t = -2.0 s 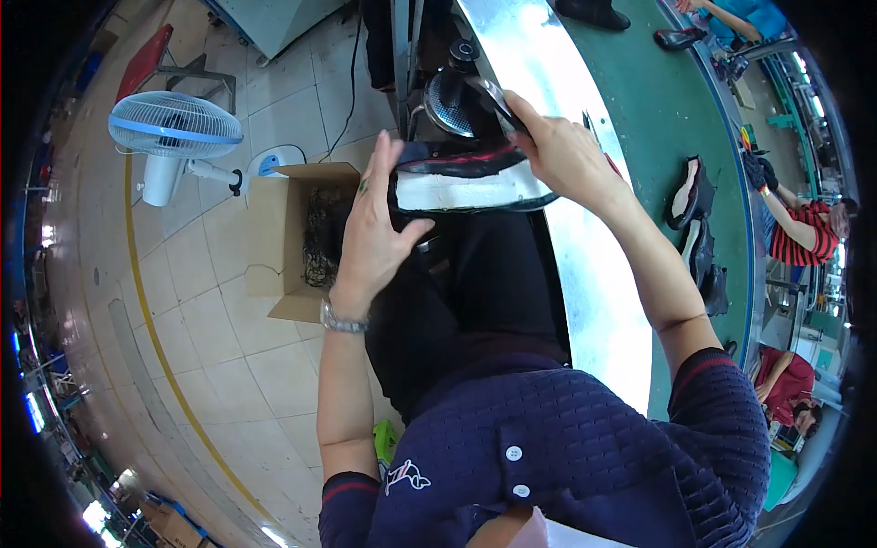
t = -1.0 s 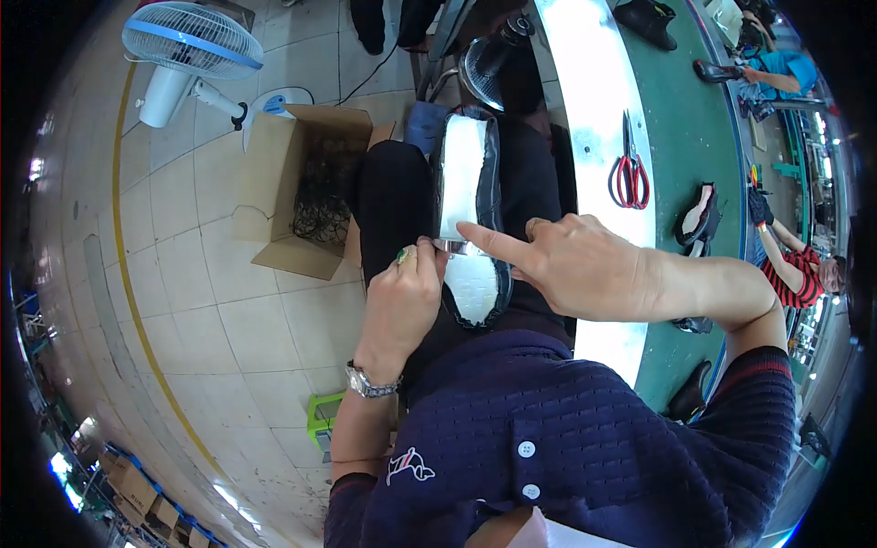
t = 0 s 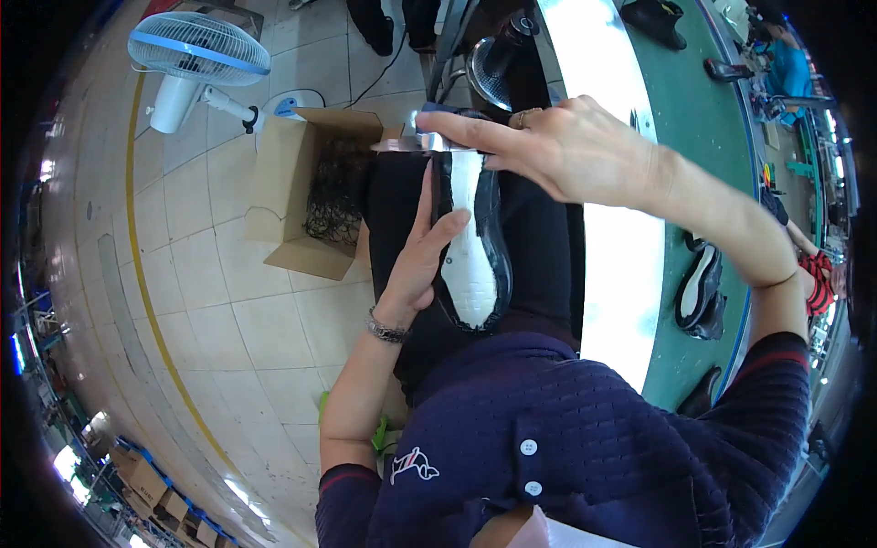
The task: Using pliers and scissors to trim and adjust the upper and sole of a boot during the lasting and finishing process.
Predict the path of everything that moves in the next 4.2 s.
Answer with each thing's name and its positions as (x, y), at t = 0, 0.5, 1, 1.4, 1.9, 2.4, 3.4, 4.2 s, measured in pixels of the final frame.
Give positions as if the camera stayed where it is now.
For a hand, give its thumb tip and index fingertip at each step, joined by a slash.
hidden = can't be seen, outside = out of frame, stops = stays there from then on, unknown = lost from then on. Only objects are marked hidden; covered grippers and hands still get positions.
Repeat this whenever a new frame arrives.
black ankle boot with white insole: (470, 226) (467, 225) (471, 223) (470, 222) (479, 219) (475, 220) (468, 217) (478, 202)
green-handled lasting pliers: (452, 142) (474, 176) (475, 207) (503, 239) (506, 259) (456, 274) (454, 315) (601, 196)
left hand: (465, 209)/(433, 169) (464, 215)/(437, 175) (473, 242)/(437, 177) (433, 241)/(439, 196) (449, 242)/(444, 203) (465, 263)/(438, 212) (480, 312)/(435, 227) (499, 278)/(453, 176)
right hand: (511, 145)/(435, 120) (500, 193)/(446, 151) (520, 221)/(455, 187) (547, 249)/(480, 223) (557, 234)/(470, 263) (514, 256)/(437, 236) (515, 303)/(443, 295) (598, 206)/(576, 175)

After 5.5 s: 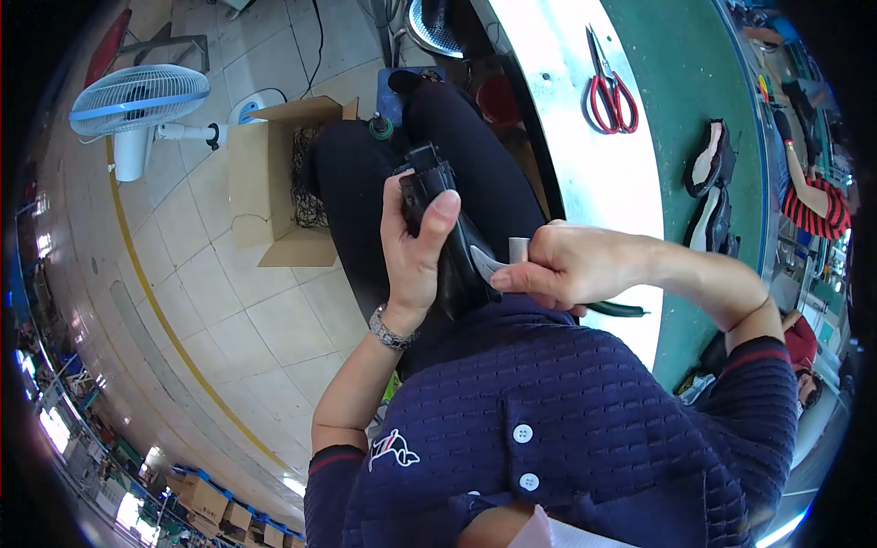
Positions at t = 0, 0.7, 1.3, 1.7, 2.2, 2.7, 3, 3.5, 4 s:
black ankle boot with white insole: (452, 240) (471, 230) (474, 140) (685, 96) (691, 104) (698, 113) stops
black ankle boot with white insole: outside outside outside outside outside outside outside outside (543, 150)
green-handled lasting pliers: (541, 281) (600, 181) (609, 202) stops
left hand: (454, 198)/(434, 182) (379, 111)/(468, 103) (475, 47)/(541, 63) (410, 99)/(457, 102) (394, 104)/(441, 104) (370, 115)/(412, 114) (380, 124)/(411, 121) (364, 149)/(389, 138) (518, 215)/(503, 82)
right hand: (496, 283)/(560, 305) (592, 203)/(601, 186) (543, 239)/(540, 167) (684, 116)/(675, 128) (672, 117)/(668, 126) (686, 118)/(703, 119) outside outside outside

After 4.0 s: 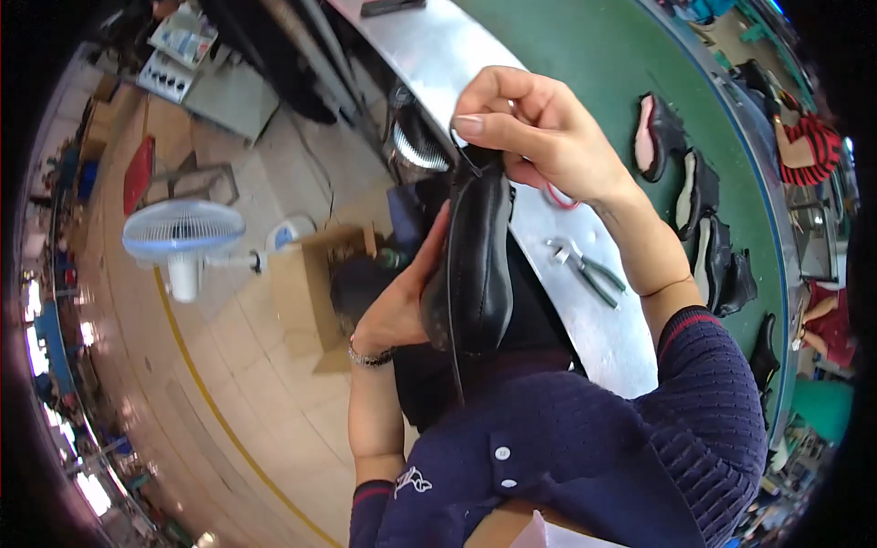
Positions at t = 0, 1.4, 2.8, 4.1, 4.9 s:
black ankle boot with white insole: (470, 260) (398, 302) (415, 292) (417, 289) (422, 290)
green-handled lasting pliers: (585, 269) (523, 267) (432, 257) (360, 204) (364, 237)
black string: (454, 295) (368, 267) (384, 268) (393, 265) (392, 259)
left hand: (473, 310)/(441, 210) (381, 273)/(389, 267) (357, 246)/(356, 222) (359, 237)/(364, 220) (368, 250)/(361, 224)
right hand: (463, 119)/(462, 124) (517, 269)/(507, 242) (448, 277)/(416, 231) (396, 222)/(352, 176) (397, 240)/(349, 201)

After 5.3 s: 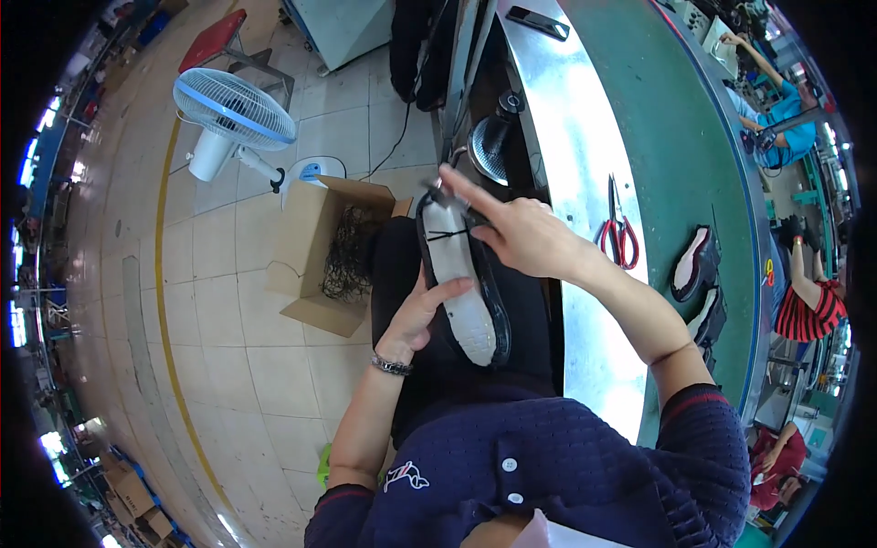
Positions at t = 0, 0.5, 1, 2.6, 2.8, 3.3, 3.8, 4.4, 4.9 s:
black ankle boot with white insole: (462, 278) (465, 283) (465, 314) (482, 334) (477, 337) (468, 307) (472, 314) (467, 304) (475, 304)
green-handled lasting pliers: (469, 212) (535, 289) (544, 313) (546, 375) (540, 369) (534, 349) (544, 340) (575, 307) (596, 320)
black string: (447, 234) (435, 197) (487, 273) hidden hidden hidden hidden hidden hidden
left hand: (466, 282)/(451, 254) (446, 336)/(427, 243) (476, 317)/(471, 287) (502, 292)/(490, 290) (487, 287)/(476, 295) (466, 251)/(459, 276) (468, 253)/(467, 277) (458, 250)/(458, 272) (459, 309)/(448, 255)
right hand: (484, 231)/(454, 171) (492, 345)/(498, 285) (522, 330)/(537, 285) (520, 363)/(541, 402) (510, 366)/(550, 399) (502, 337)/(534, 376) (498, 329)/(551, 359) (572, 323)/(578, 316) (503, 365)/(520, 294)

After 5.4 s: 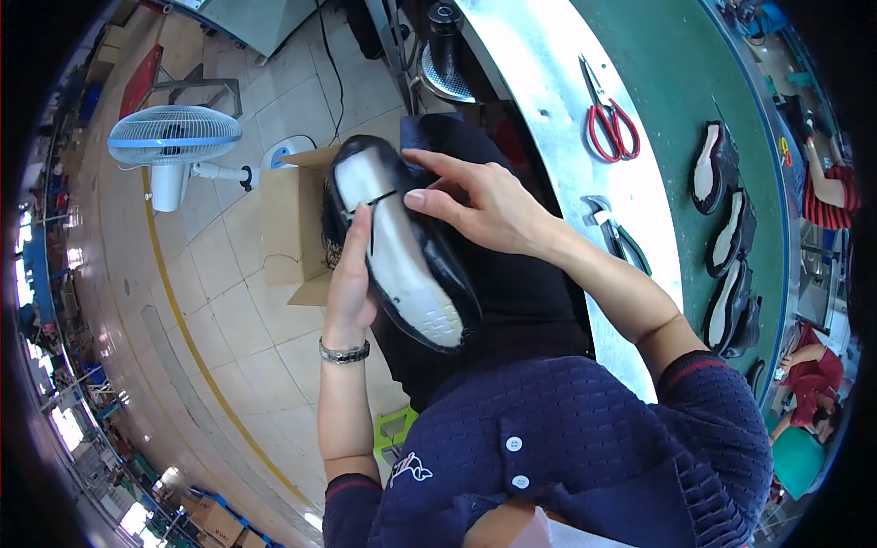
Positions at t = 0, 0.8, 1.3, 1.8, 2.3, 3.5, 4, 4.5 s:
black ankle boot with white insole: (403, 244) (415, 221) (421, 218) (415, 211) (415, 211) (420, 214) (413, 211) (455, 110)
green-handled lasting pliers: (615, 233) (615, 233) (615, 233) (615, 233) (612, 229) (259, 81) (329, 122) (492, 24)
red-handled scissors: (607, 116) (536, 164) (384, 245) (543, 138) (540, 91) stops
black string: (377, 199) (372, 172) (381, 168) (311, 184) (248, 248) hidden hidden hidden
left hand: (356, 213)/(385, 198) (387, 187)/(350, 161) (372, 177)/(371, 176) (285, 196)/(290, 190) (230, 251)/(228, 250) (345, 153)/(347, 142) (337, 155)/(322, 147) (481, 105)/(464, 74)
right hand: (420, 204)/(423, 154) (565, 202)/(545, 188) (473, 226)/(481, 296) (567, 158)/(578, 156) (610, 250)/(629, 222) (394, 128)/(357, 66) (403, 148)/(366, 109) (519, 71)/(526, 35)

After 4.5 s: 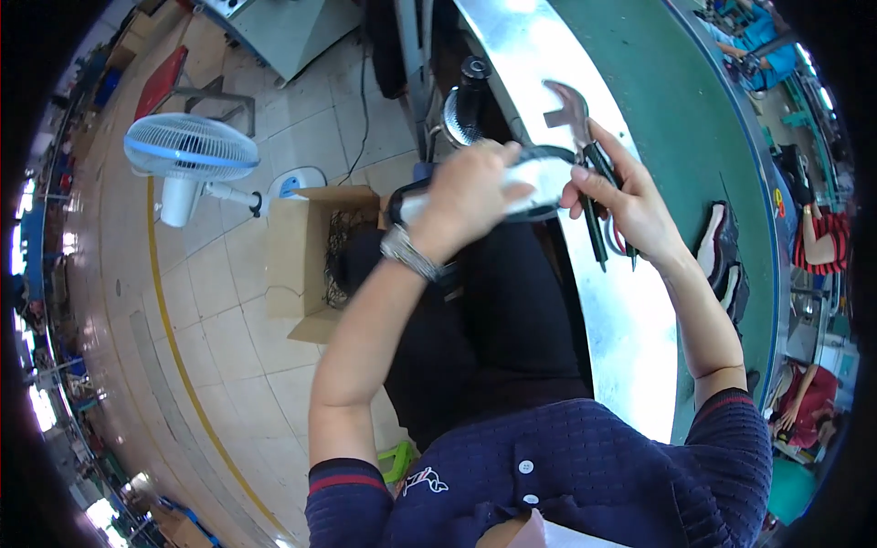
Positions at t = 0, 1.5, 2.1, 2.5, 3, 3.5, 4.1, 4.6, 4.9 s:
black ankle boot with white insole: (493, 185) (487, 194) (485, 191) (479, 196) (489, 186) (481, 188) (478, 184) (481, 184) (474, 188)
green-handled lasting pliers: (589, 158) (598, 143) (590, 150) (561, 168) (542, 184) (527, 230) (506, 178) (479, 208) (463, 207)
left hand: (525, 189)/(509, 153) (512, 223)/(508, 166) (514, 217)/(502, 164) (514, 214)/(501, 166) (510, 205)/(488, 164) (465, 223)/(451, 150) (470, 219)/(458, 177) (475, 223)/(453, 171) (446, 238)/(429, 185)
right hand: (572, 170)/(575, 126) (570, 174)/(558, 124) (563, 162)/(550, 98) (552, 177)/(522, 114) (551, 192)/(519, 131) (521, 236)/(504, 199) (530, 196)/(494, 126) (512, 202)/(469, 136) (498, 213)/(451, 147)

